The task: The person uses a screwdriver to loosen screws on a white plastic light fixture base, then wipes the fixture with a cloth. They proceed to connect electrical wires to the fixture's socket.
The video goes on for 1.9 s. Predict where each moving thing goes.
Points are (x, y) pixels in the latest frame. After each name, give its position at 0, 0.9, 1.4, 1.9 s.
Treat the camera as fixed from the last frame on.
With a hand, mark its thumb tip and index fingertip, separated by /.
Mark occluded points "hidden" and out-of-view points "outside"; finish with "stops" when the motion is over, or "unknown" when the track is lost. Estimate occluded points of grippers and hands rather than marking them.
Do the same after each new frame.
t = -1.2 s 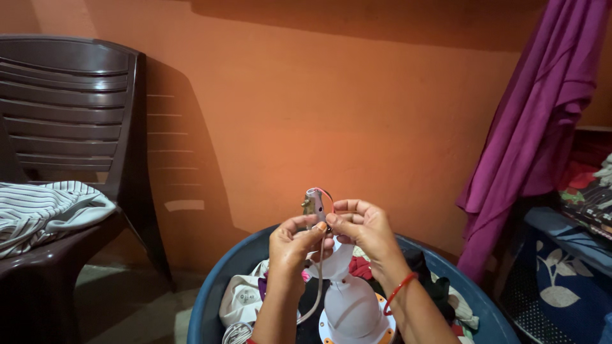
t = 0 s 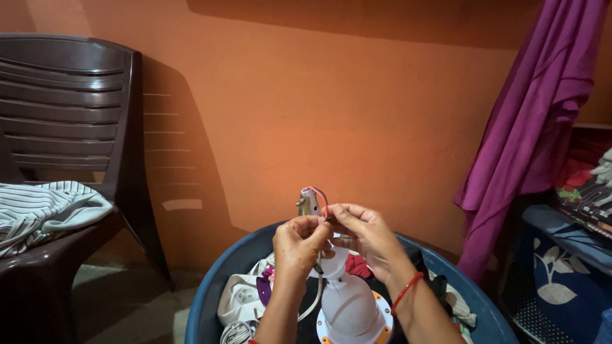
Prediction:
right hand: (340, 208)/(327, 213) (340, 217)/(334, 220) (339, 218)/(332, 223) (336, 223)/(333, 217)

